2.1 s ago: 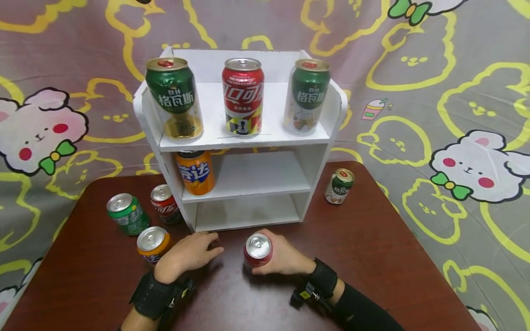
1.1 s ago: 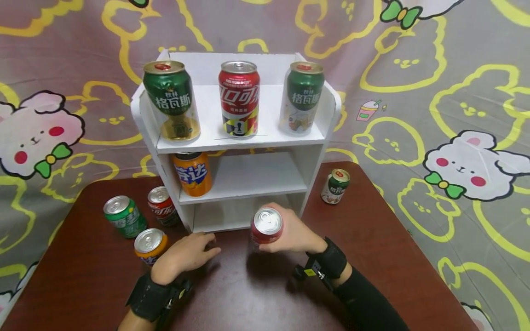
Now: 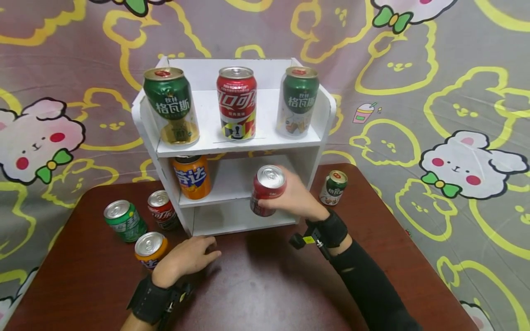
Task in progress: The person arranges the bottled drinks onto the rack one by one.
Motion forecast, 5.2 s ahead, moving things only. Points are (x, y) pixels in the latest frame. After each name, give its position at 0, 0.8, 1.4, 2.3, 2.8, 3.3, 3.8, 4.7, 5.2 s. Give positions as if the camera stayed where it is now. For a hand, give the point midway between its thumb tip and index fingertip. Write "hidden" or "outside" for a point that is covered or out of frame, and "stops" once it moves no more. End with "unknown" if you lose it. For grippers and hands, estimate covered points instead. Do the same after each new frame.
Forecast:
red Coca-Cola can: (267, 191) (261, 178) (256, 175) (254, 173) (251, 172) (249, 173) (247, 173) stops
right hand: (260, 187) (252, 174) (248, 167) (247, 176) (246, 177) (243, 177) stops

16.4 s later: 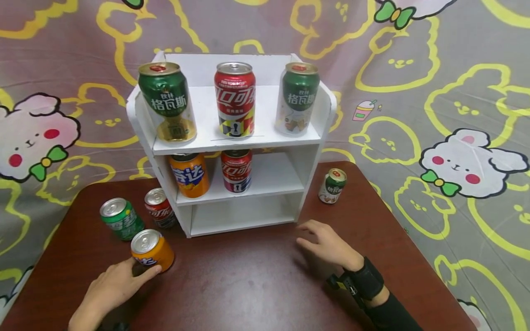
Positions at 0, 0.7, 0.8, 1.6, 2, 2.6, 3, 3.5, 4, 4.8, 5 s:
orange Fanta can: (153, 251) (156, 251) (157, 249) (164, 255) (182, 251) (231, 223) (253, 204) (277, 185) (284, 174) (284, 169) (284, 167)
left hand: (150, 263) (158, 246) (159, 244) (169, 248) (190, 243) (239, 215) (260, 197) (283, 179) (290, 166) (287, 153) (287, 152)
right hand: (296, 236) (307, 240) (309, 239) (311, 238) (314, 232) (312, 224) (312, 224) (315, 224) stops

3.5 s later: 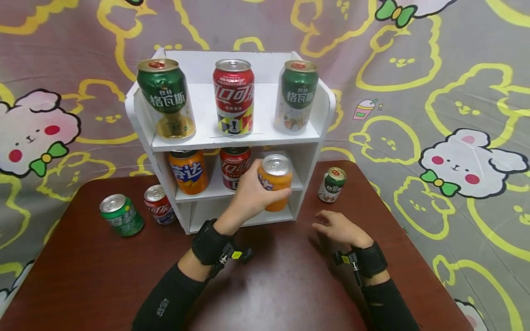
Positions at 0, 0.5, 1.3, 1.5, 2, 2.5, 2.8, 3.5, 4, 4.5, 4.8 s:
orange Fanta can: (275, 183) (282, 172) (282, 168) (283, 165) stops
left hand: (281, 177) (289, 164) (286, 152) (287, 150) (282, 163) (281, 165) (282, 164) stops

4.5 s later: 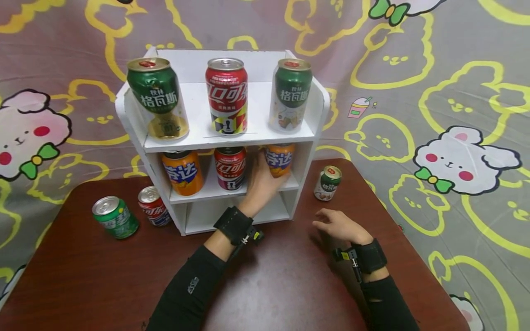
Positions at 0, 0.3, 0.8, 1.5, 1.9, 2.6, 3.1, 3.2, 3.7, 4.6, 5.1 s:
left hand: (278, 160) (278, 160) (278, 161) (278, 160) (278, 159) (275, 170) (260, 208) (255, 216) (227, 235) (208, 233) (207, 234)
right hand: (314, 220) (314, 220) (314, 220) (314, 220) (315, 220) (320, 217) (334, 203) (335, 199) (333, 182) (327, 177) (325, 181)

